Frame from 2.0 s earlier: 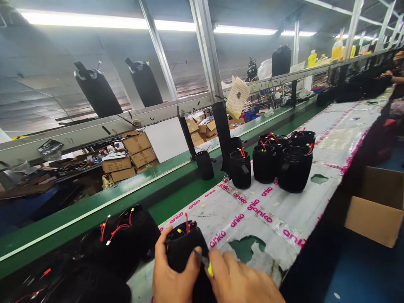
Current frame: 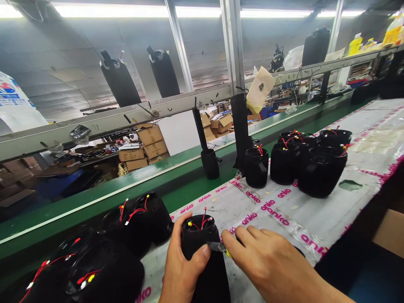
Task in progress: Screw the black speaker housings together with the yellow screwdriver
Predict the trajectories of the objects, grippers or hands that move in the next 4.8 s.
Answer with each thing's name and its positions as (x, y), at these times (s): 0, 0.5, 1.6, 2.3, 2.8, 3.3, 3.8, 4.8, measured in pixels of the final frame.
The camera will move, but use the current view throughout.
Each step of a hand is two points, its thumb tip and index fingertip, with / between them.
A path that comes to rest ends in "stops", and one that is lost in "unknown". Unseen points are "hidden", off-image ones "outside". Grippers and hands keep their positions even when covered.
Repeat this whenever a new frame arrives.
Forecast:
yellow-handled blade tool: (225, 250) (232, 253) (232, 248) (235, 249) (233, 248) (235, 248) (233, 251) (232, 249)
black speaker housing with wires: (205, 258) (207, 258) (211, 257) stops
left hand: (209, 242)/(192, 214) (212, 245)/(195, 216) (215, 249)/(200, 215) (219, 253)/(201, 218) (217, 250)/(200, 217) (218, 251)/(200, 218) (217, 251)/(200, 218) (219, 252)/(197, 219)
right hand: (249, 254)/(225, 237) (258, 256)/(237, 253) (245, 246)/(235, 248) (257, 250)/(238, 252) (241, 243)/(239, 253) (252, 247)/(239, 250) (259, 249)/(235, 248) (261, 252)/(239, 251)

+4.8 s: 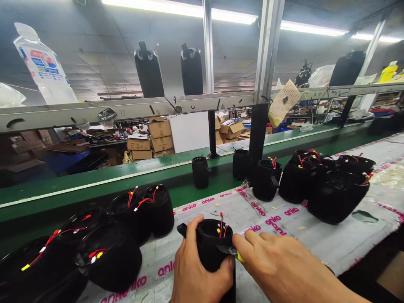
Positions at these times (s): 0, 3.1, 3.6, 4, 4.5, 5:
yellow-handled blade tool: (237, 253) (236, 208) (248, 236) (271, 285) (256, 255) (258, 258)
black speaker housing with wires: (216, 258) (158, 236) stops
black speaker housing with wires: (201, 172) (228, 243) (232, 248) (231, 249) (235, 250) (237, 251)
left hand: (222, 254)/(203, 218) (245, 247)/(225, 206) (240, 257)/(228, 218) (237, 243)/(225, 221) (241, 248)/(230, 222) (247, 253)/(230, 222)
right hand: (267, 263)/(245, 257) (235, 218)/(230, 218) (250, 238)/(231, 224) (272, 269)/(264, 271) (270, 256)/(260, 258) (286, 267)/(262, 256)

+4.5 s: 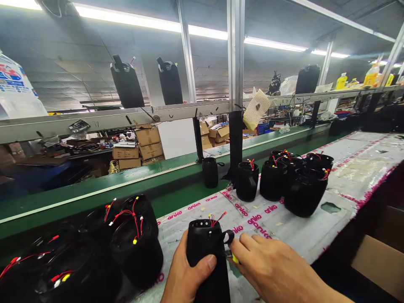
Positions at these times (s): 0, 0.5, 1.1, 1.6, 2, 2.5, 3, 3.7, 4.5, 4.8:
yellow-handled blade tool: (234, 258) (235, 262) (236, 263) (236, 262) (233, 258) (236, 257) (238, 260) (247, 262) (238, 260) (240, 260)
black speaker housing with wires: (207, 257) (209, 257) (210, 258) (211, 259) (209, 257) (210, 258) (211, 258) stops
left hand: (215, 254)/(209, 228) (220, 258)/(209, 228) (220, 260)/(211, 229) (222, 259)/(209, 227) (221, 260)/(204, 229) (221, 263)/(207, 227) (226, 266)/(211, 229) stops
right hand: (247, 258)/(237, 261) (260, 266)/(238, 259) (250, 264)/(239, 267) (256, 266)/(241, 264) (256, 264)/(237, 258) (249, 256)/(241, 262) (257, 258)/(244, 263) (246, 259)/(244, 264) (240, 256)/(240, 263) (248, 258)/(242, 264)

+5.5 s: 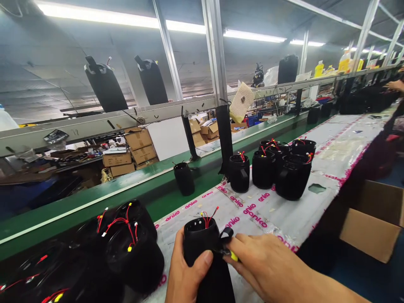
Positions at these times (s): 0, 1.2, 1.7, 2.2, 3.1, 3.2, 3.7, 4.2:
yellow-handled blade tool: (232, 254) (224, 266) (225, 265) (225, 266) (227, 269) (228, 269) (228, 268) (236, 254)
left hand: (210, 247)/(198, 228) (206, 247)/(182, 228) (201, 248)/(183, 227) (196, 251)/(185, 224) (201, 254)/(189, 225) (201, 254)/(190, 227) (206, 254)/(187, 227) (193, 249)/(184, 223)
right hand: (232, 256)/(229, 257) (237, 263)/(229, 267) (231, 262)/(231, 268) (224, 267)/(226, 269) (226, 269)/(226, 271) (226, 268)/(227, 272) (229, 267)/(232, 274) (228, 260)/(225, 264)

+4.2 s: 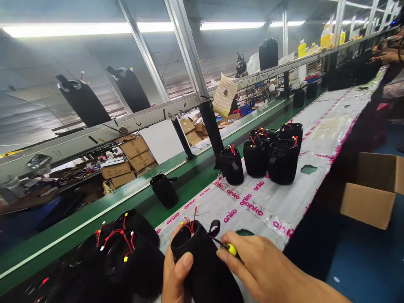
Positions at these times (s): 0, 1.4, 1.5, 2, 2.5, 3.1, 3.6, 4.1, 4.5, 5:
yellow-handled blade tool: (230, 248) (228, 259) (226, 257) (236, 252) (241, 251) (235, 248) (236, 245) (240, 246) (235, 237) (230, 251)
black speaker housing with wires: (201, 263) (202, 261) (201, 260) (206, 260) (205, 261) (205, 262) (207, 260) (206, 260) (211, 260) (206, 258)
left hand: (187, 252)/(181, 225) (200, 254)/(186, 228) (200, 252)/(186, 227) (198, 257)/(196, 225) (210, 259)/(206, 226) (212, 261)/(208, 233) (214, 262)/(209, 228) (210, 260)/(208, 231) (211, 261)/(213, 229) (216, 254)/(203, 227)
right hand: (222, 256)/(221, 260) (232, 259)/(231, 267) (232, 259)/(230, 265) (234, 249)/(229, 257) (245, 254)/(236, 251) (240, 246)/(233, 250) (249, 240)/(237, 246) (233, 250)/(235, 255) (232, 243)/(231, 244) (236, 247)/(233, 256)

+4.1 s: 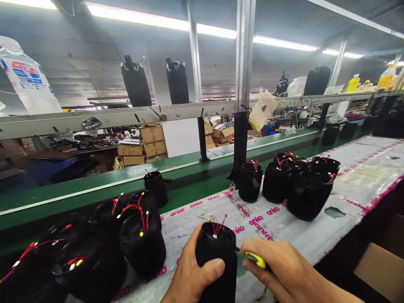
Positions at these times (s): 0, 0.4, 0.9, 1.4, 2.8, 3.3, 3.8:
yellow-handled blade tool: (254, 259) (251, 249) (240, 260) (241, 257) (152, 174) (145, 183) (243, 178)
black speaker housing with wires: (156, 189) (156, 189) (156, 189) (156, 189) (156, 189) (141, 185) (236, 190)
left hand: (224, 261)/(220, 233) (224, 262)/(225, 232) (227, 257)/(216, 227) (226, 257)/(213, 225) unknown
right hand: (246, 261)/(246, 266) (247, 253)/(245, 254) (248, 259)/(244, 266) (265, 267)/(244, 263) (152, 181)/(151, 177) (146, 180)/(151, 182) (243, 183)/(243, 183)

